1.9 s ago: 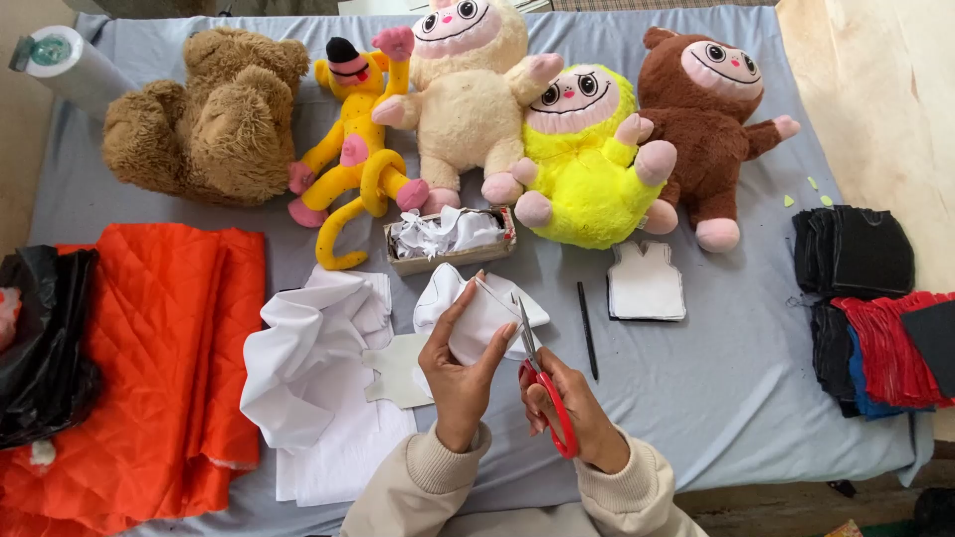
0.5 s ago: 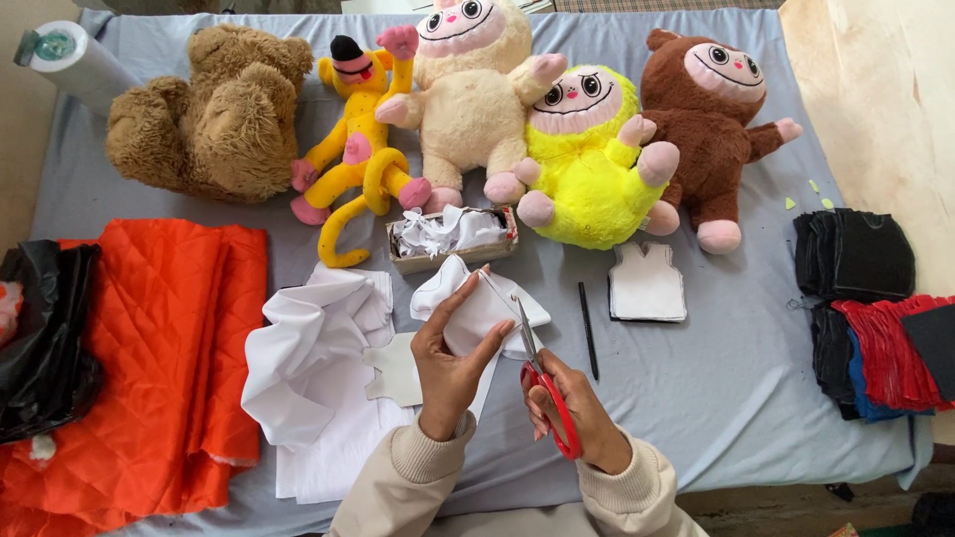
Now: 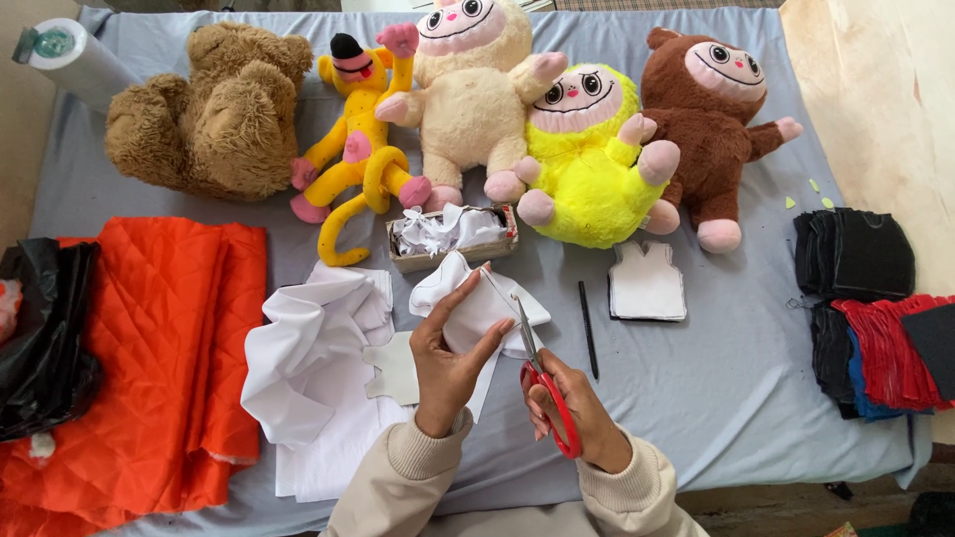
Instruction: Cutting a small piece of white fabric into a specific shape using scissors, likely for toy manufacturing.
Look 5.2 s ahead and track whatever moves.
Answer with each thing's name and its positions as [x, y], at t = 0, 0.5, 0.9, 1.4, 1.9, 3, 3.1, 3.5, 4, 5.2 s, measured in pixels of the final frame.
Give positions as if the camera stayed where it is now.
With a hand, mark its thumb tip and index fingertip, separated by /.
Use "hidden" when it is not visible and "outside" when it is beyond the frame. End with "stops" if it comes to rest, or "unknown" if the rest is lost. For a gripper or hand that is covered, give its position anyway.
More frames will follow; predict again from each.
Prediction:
right hand: [532, 390]/[520, 389] [534, 391]/[529, 393] [534, 390]/[532, 392] [536, 390]/[536, 394] stops

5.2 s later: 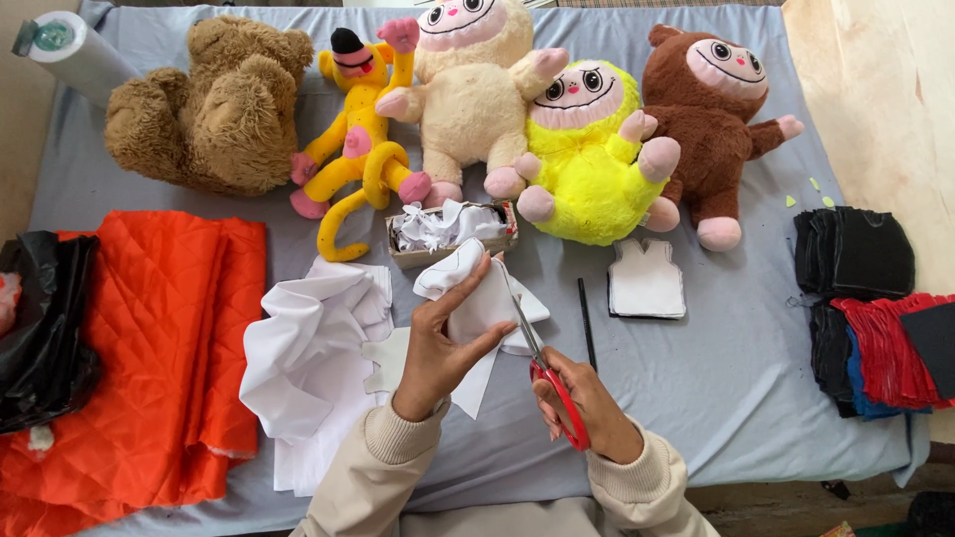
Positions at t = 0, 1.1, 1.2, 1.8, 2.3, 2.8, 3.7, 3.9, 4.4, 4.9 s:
small white fabric piece with traced outline: [477, 301] [486, 306] [486, 306] [489, 308] [490, 308] [494, 309] [498, 314] stops
left hand: [514, 327]/[487, 257] [523, 333]/[498, 266] [524, 336]/[501, 266] [528, 336]/[505, 268] [529, 335]/[506, 267] [532, 338]/[509, 267] [536, 342]/[515, 273] [535, 341]/[515, 272] [542, 348]/[519, 273] [541, 348]/[521, 273]
right hand: [534, 385]/[539, 393] [542, 386]/[532, 381] [541, 385]/[536, 384] [536, 379]/[524, 375] [539, 376]/[530, 380] [542, 380]/[526, 374] [536, 367]/[526, 373] [536, 367]/[526, 371] [543, 370]/[512, 344] [540, 366]/[523, 363]

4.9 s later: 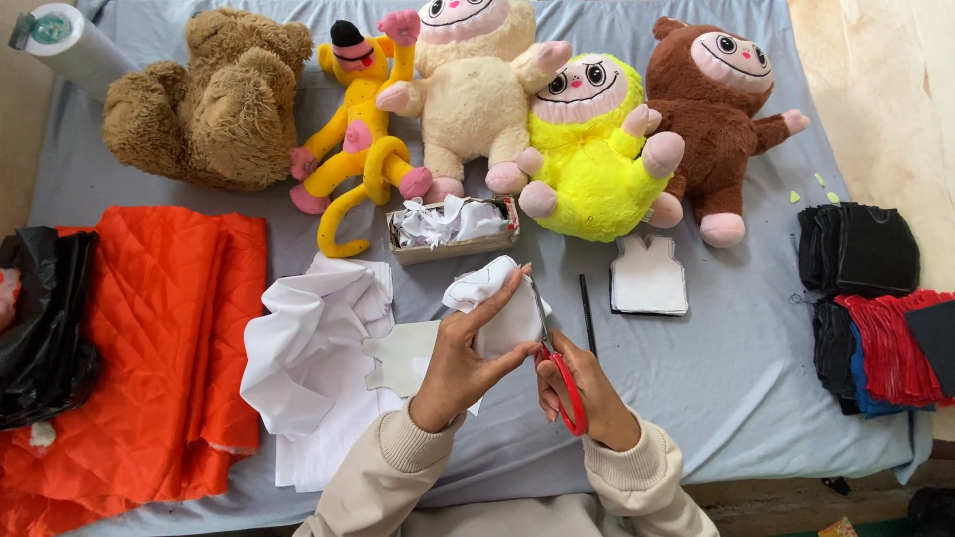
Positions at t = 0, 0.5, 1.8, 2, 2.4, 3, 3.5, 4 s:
left hand: [543, 345]/[522, 270] [515, 311]/[508, 271] [531, 322]/[521, 275] [528, 322]/[518, 272] [531, 324]/[517, 268] [534, 327]/[519, 269] [534, 326]/[519, 268] [526, 331]/[518, 267]

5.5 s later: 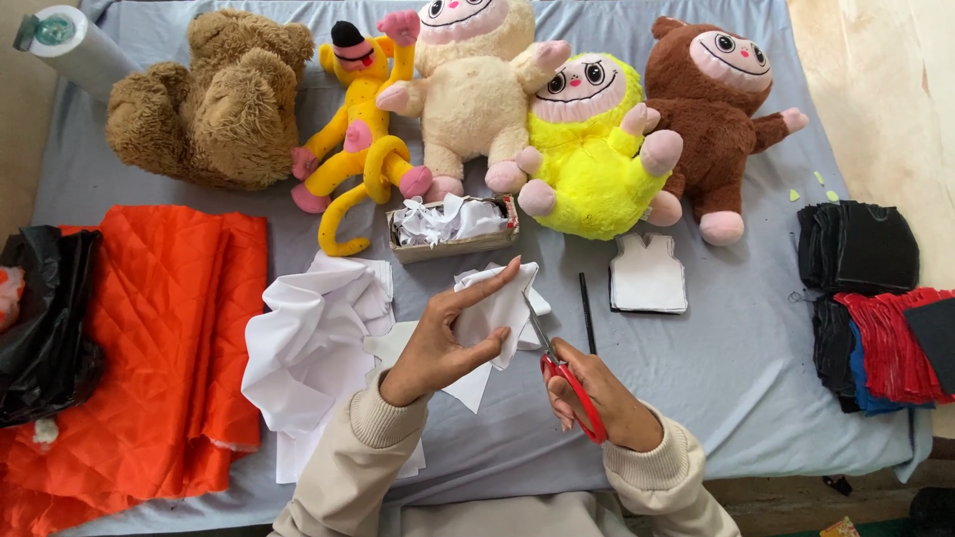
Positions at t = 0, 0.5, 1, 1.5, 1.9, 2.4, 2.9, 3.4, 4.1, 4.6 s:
small white fabric piece with traced outline: [497, 312] [501, 315] [505, 316] [505, 317] [508, 319] [515, 327] stops
left hand: [509, 330]/[519, 266] [520, 340]/[526, 270] [524, 338]/[526, 268] [527, 337]/[527, 267] [530, 336]/[521, 265] [546, 351]/[526, 272] [548, 350]/[520, 273] [544, 339]/[518, 270] [549, 340]/[522, 272] [542, 336]/[524, 274]
right hand: [550, 380]/[550, 384] [537, 379]/[534, 373] [540, 368]/[537, 376] [544, 369]/[531, 370] [551, 372]/[529, 367] [553, 369]/[522, 363] [551, 365]/[517, 354] [550, 364]/[522, 361] [552, 367]/[519, 334] [556, 361]/[522, 348]

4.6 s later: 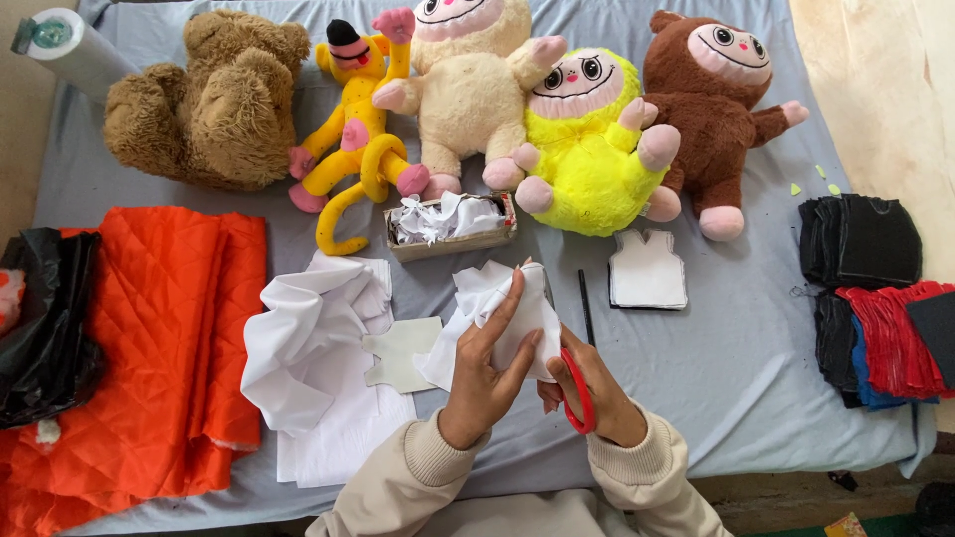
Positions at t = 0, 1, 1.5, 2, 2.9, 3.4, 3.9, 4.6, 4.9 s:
left hand: [538, 333]/[520, 271] [542, 335]/[520, 272] [546, 337]/[522, 272] [522, 324]/[524, 286] stops
right hand: [553, 358]/[519, 345] [550, 350]/[527, 360] [550, 353]/[521, 344] [553, 359]/[518, 328] [540, 362]/[511, 309] [541, 361]/[523, 298] [544, 359]/[516, 308] [546, 359]/[522, 302] [546, 357]/[520, 301]

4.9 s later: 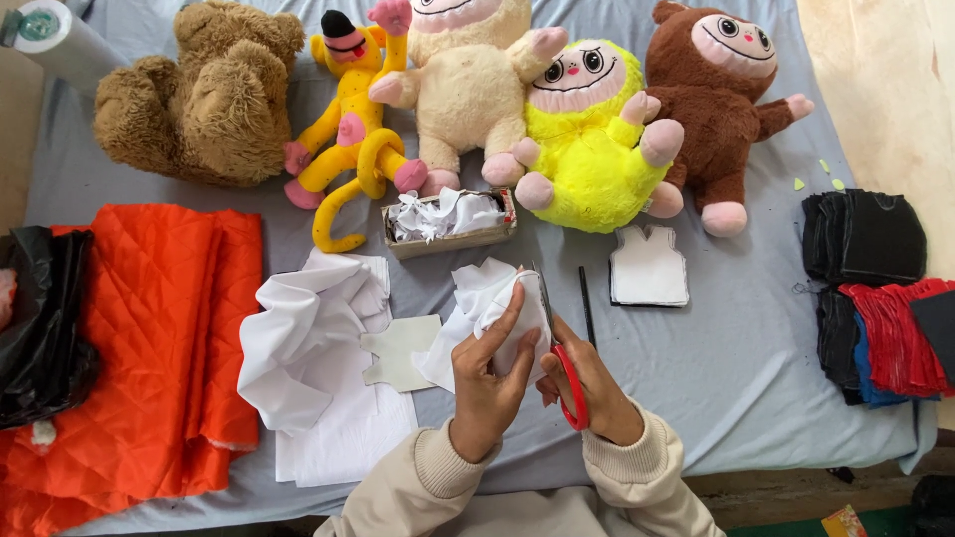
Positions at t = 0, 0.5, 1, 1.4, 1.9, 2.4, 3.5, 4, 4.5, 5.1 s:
red-handled scissors: [557, 346] [555, 345] [565, 338] [567, 322] [588, 303] [579, 305] [543, 351] [549, 344] stops
small white fabric piece with traced outline: [503, 322] [501, 322] [496, 323] [491, 365] [491, 349] [486, 341] [487, 286] stops
left hand: [535, 332]/[519, 289] [533, 333]/[517, 288] [513, 330]/[501, 284] [522, 370]/[506, 293] [461, 332]/[458, 297] [492, 350]/[487, 350] [520, 313]/[503, 277] [521, 320]/[504, 282] stops
right hand: [546, 359]/[520, 300] [544, 358]/[515, 308] [558, 352]/[546, 361] [533, 340]/[537, 336] [533, 332]/[547, 328] [520, 336]/[537, 322] [548, 388]/[504, 323] [557, 380]/[511, 307] [562, 383]/[510, 330] [560, 385]/[506, 329]

